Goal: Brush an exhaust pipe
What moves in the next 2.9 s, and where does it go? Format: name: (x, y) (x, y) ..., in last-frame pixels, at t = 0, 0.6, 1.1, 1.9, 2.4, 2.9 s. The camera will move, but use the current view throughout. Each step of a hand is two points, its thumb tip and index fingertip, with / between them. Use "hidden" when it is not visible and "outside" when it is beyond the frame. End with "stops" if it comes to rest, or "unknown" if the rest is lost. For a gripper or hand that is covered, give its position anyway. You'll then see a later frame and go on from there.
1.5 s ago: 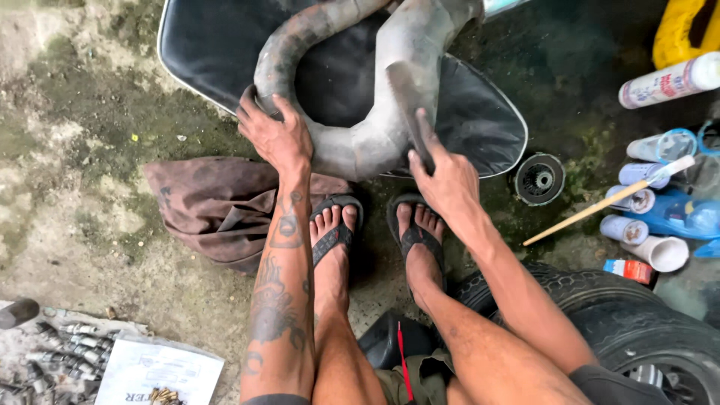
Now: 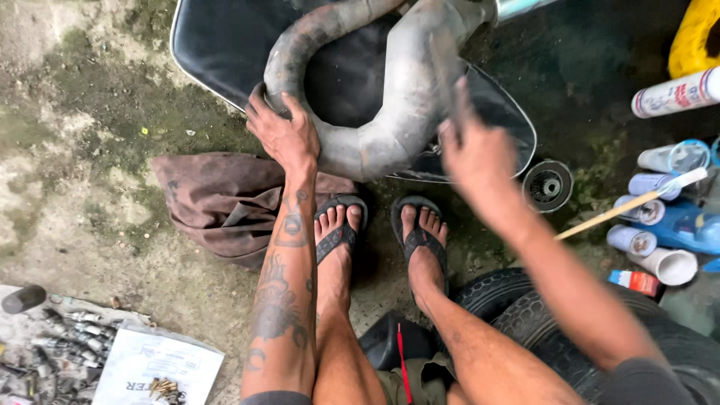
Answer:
dark-handled wire brush: (452, 88) (354, 179) (422, 119) (416, 154) (365, 233) (403, 264)
brown cloth rag: (231, 205) (231, 205) (231, 205) (231, 205) (274, 248) (304, 315)
left hand: (286, 97)/(264, 86) (281, 95)/(258, 90) (280, 92)/(259, 85) (263, 134)/(231, 132) (236, 248)/(234, 233) (260, 309)/(273, 282)
right hand: (392, 190)/(397, 175) (371, 210)/(390, 219) (425, 151)/(442, 107) (415, 194)/(425, 149) (376, 262)/(375, 226) (410, 302)/(416, 248)

